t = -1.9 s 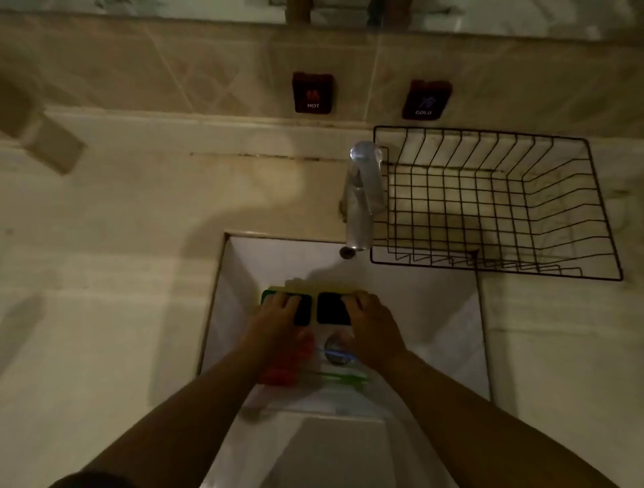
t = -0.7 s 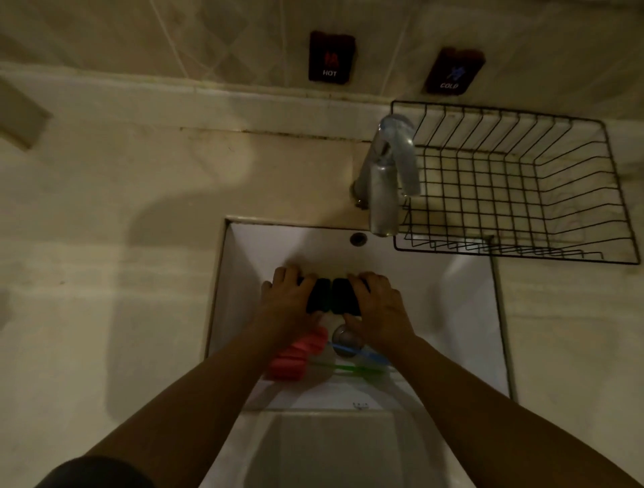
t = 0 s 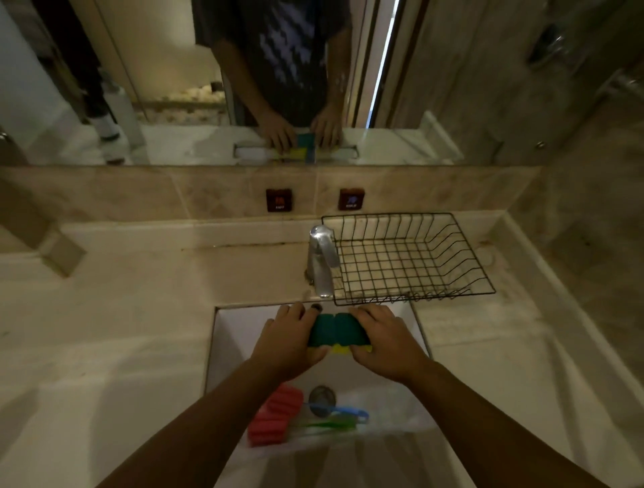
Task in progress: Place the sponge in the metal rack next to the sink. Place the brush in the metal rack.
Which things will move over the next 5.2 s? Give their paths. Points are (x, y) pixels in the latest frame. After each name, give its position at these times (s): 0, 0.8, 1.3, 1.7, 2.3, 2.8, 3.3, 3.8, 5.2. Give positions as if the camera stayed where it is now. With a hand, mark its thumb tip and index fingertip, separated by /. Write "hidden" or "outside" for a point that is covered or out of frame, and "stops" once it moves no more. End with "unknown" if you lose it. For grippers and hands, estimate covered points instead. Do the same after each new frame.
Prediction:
green and yellow sponge: (312, 331) (382, 290) (381, 268) (368, 249) (360, 248) stops
green and yellow sponge: (355, 331) (422, 289) (419, 264) (400, 245) stops
left hand: (329, 348)/(318, 310) (399, 301)/(384, 273) (393, 276)/(386, 250) (377, 256)/(370, 232) (369, 251)/(364, 230) (367, 254)/(362, 232) (374, 259)/(369, 237) (382, 271)/(381, 254) (325, 383)/(315, 363)
right hand: (350, 345)/(350, 308) (417, 302)/(408, 270) (411, 277)/(408, 253) (395, 262)/(395, 242) (386, 253)/(392, 239) (388, 248)/(390, 241) (388, 262)/(389, 239) (402, 267)/(399, 252) (344, 378)/(344, 359)

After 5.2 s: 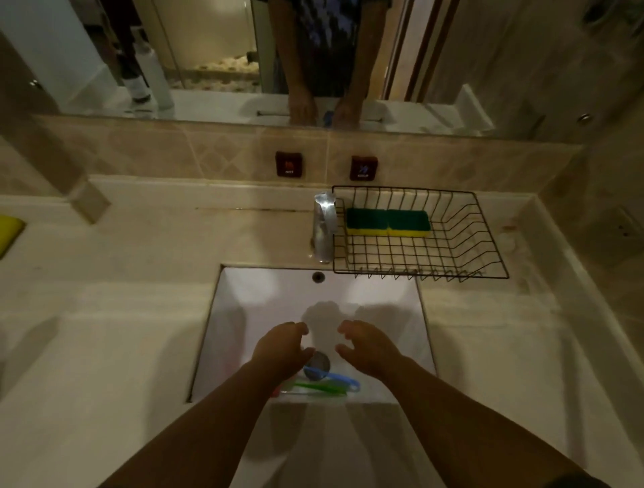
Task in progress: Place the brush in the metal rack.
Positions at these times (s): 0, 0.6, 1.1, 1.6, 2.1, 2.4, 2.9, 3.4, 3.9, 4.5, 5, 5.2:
red foam brush with blue handle: (312, 370) (312, 370) (301, 365) (302, 366) (312, 345) (325, 324) (348, 268) (377, 241) (404, 234) (386, 241) (382, 247) (381, 248)
red foam brush with green handle: (298, 385) (298, 385) (285, 381) (281, 385) (293, 375) (308, 354) (331, 301) (362, 274) (394, 260) (387, 260) (381, 266) (380, 268)
left hand: (314, 347)/(308, 327) (307, 384)/(304, 370) (303, 377)/(304, 375) (304, 381)/(299, 383) (325, 363)/(325, 363) (344, 351)/(338, 356) (382, 293)/(370, 299) (410, 264)/(406, 264) (438, 250)/(430, 254) (417, 248)/(415, 249) (412, 258)/(411, 257) (408, 259)/(406, 261)
right hand: (334, 345)/(338, 327) (323, 376)/(328, 364) (321, 371)/(322, 366) (317, 369)/(320, 365) (332, 350)/(333, 352) (346, 326)/(348, 334) (376, 269)/(378, 278) (404, 244)/(408, 251) (427, 233)/(428, 239) (406, 238)/(405, 240) (403, 244)/(403, 248) (401, 246)/(400, 247)

